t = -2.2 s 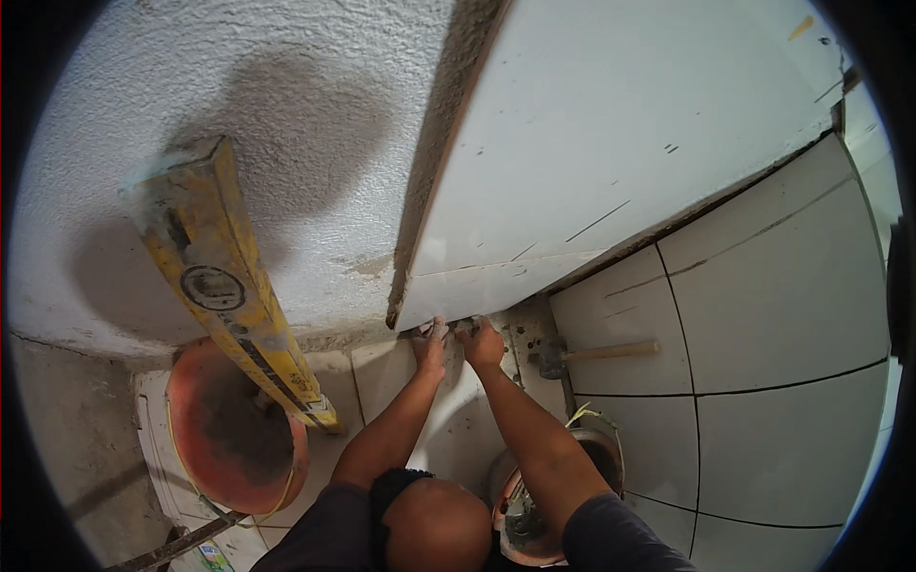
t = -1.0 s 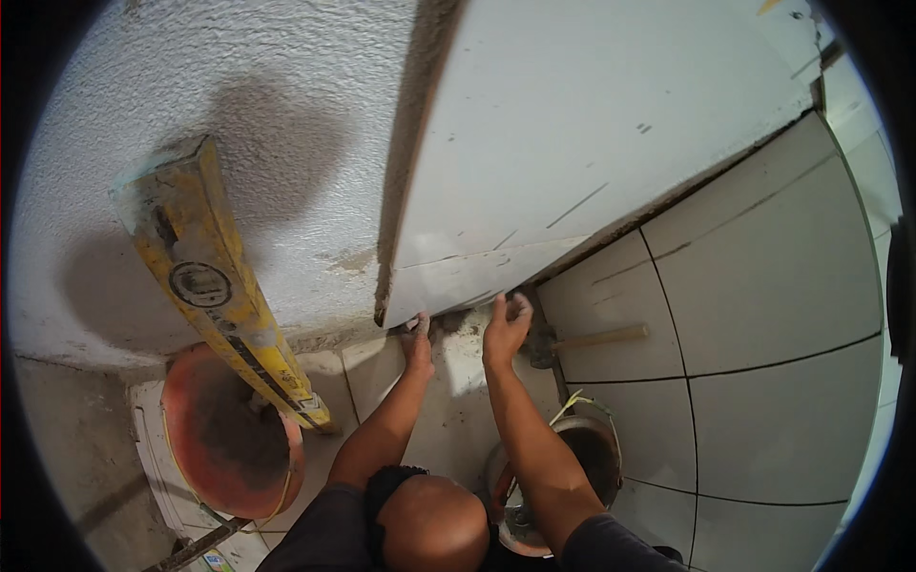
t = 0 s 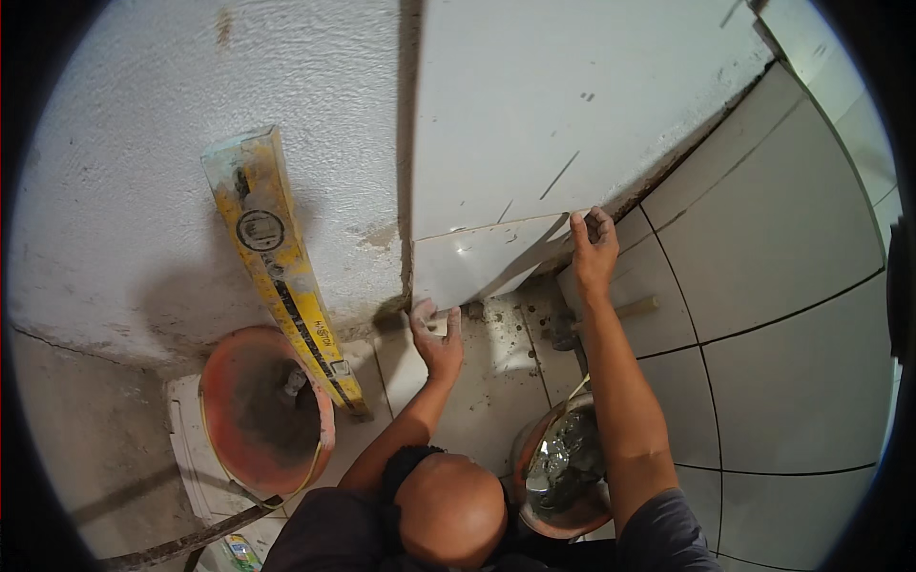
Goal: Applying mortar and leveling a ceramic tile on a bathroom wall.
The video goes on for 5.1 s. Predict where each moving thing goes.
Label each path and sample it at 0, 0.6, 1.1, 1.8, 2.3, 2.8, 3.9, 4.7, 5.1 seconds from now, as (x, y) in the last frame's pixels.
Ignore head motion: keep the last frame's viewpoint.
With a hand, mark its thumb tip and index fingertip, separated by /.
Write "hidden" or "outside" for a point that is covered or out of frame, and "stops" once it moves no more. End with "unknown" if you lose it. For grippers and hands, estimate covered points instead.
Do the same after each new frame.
left hand: (447, 307)/(423, 301) (404, 245)/(388, 232) (394, 239)/(383, 230) (397, 242)/(381, 233) (410, 251)/(388, 236) (407, 233)/(384, 240) (398, 275)/(371, 266) (443, 335)/(431, 328) (436, 325)/(434, 322)
right hand: (571, 214)/(587, 207) (565, 213)/(575, 203) (559, 216)/(573, 205) (557, 217)/(576, 198) (557, 215)/(578, 199) (549, 208)/(570, 203) (546, 239)/(557, 234) (538, 288)/(534, 286) (477, 321)/(487, 319)

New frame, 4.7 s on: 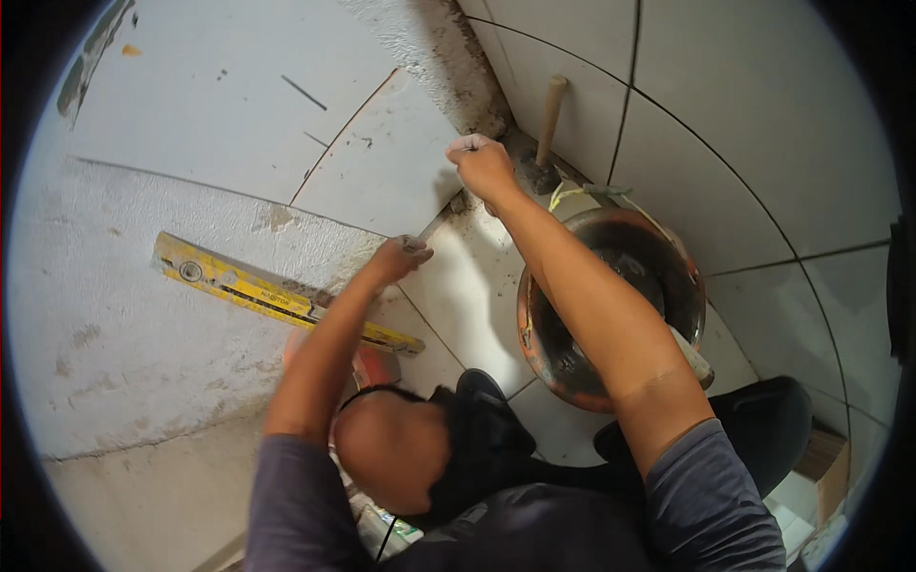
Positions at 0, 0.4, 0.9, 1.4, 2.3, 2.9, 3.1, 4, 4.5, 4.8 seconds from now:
small white ceramic tile: (384, 162) (384, 162) (384, 156) (377, 156) (380, 159) (382, 161) (343, 162) (378, 170) (334, 193) (332, 192)
left hand: (426, 244)/(422, 244) (447, 237)/(451, 235) (434, 211)/(447, 216) (426, 215)/(450, 217) unknown
right hand: (452, 154)/(455, 154) (470, 213)/(486, 206) (458, 209)/(475, 208) (459, 210)/(473, 208) (460, 210)/(473, 204) (457, 77)/(466, 81) (421, 61)/(427, 61) (425, 67)/(432, 59) (417, 73)/(427, 66) (416, 71)/(425, 66)

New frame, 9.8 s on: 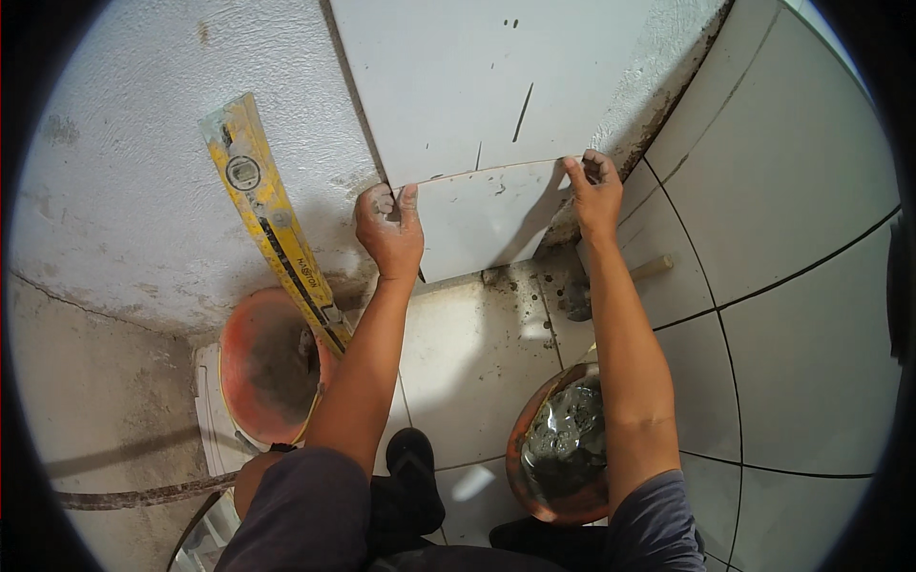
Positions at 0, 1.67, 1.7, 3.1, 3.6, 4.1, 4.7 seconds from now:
left hand: (412, 187)/(392, 196) (423, 189)/(396, 191) (424, 189)/(396, 192) (428, 227)/(391, 213) (436, 196)/(400, 195) (428, 195)/(401, 198) (425, 211)/(400, 212)
right hand: (565, 158)/(578, 158) (572, 162)/(589, 157) (572, 162)/(589, 157) (589, 183)/(595, 184) (489, 220)/(534, 165) (572, 202)/(584, 200) (530, 259)/(535, 264)

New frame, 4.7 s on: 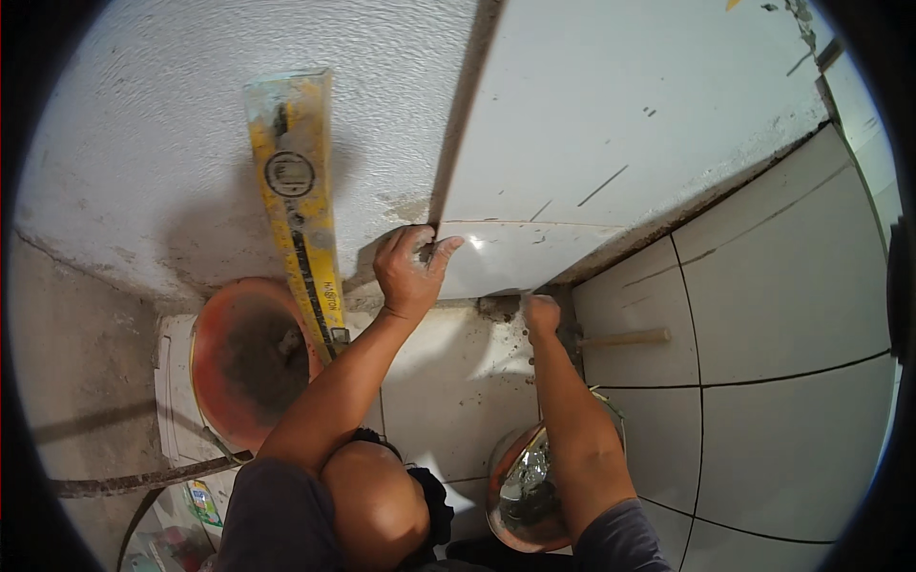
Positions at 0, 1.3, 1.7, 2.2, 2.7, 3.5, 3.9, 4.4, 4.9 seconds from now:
rubber mallet with wooden handle: (598, 340) (596, 279) (598, 276) (601, 274) (603, 276) (597, 282) (608, 296) (594, 346) (590, 346)
left hand: (458, 241)/(431, 235) (473, 246)/(438, 233) (474, 245)/(439, 233) (473, 244)/(438, 232) (474, 245)/(437, 231) (474, 245)/(439, 229) (473, 244)/(439, 230) (470, 248)/(437, 233) (470, 307)/(438, 290)
right hand: (528, 295)/(531, 299) (595, 288)/(595, 275) (599, 289)/(598, 274) (603, 289)/(607, 274) (603, 289)/(607, 269) (601, 291)/(607, 269) (604, 304)/(611, 287) (585, 352)/(593, 344) (576, 250)/(606, 249)

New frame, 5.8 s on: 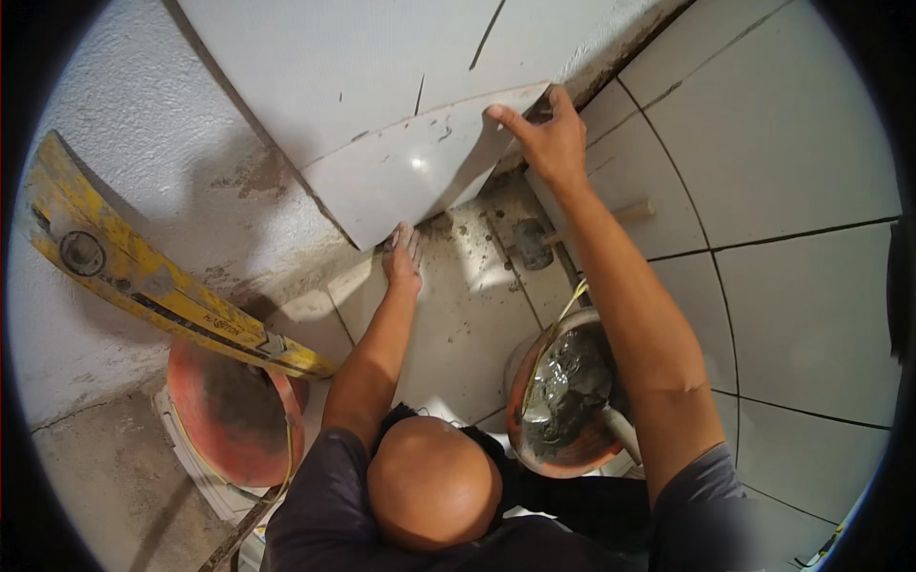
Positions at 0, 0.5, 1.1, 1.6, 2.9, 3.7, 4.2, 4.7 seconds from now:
small white ceramic tile: (415, 167) (424, 174) (426, 171) (428, 174) (432, 191) stops
right hand: (491, 112)/(529, 104) (499, 98)/(537, 102) (503, 95)/(540, 97) (499, 98)/(538, 98) (437, 231)/(458, 222) (431, 239)/(448, 224) stops

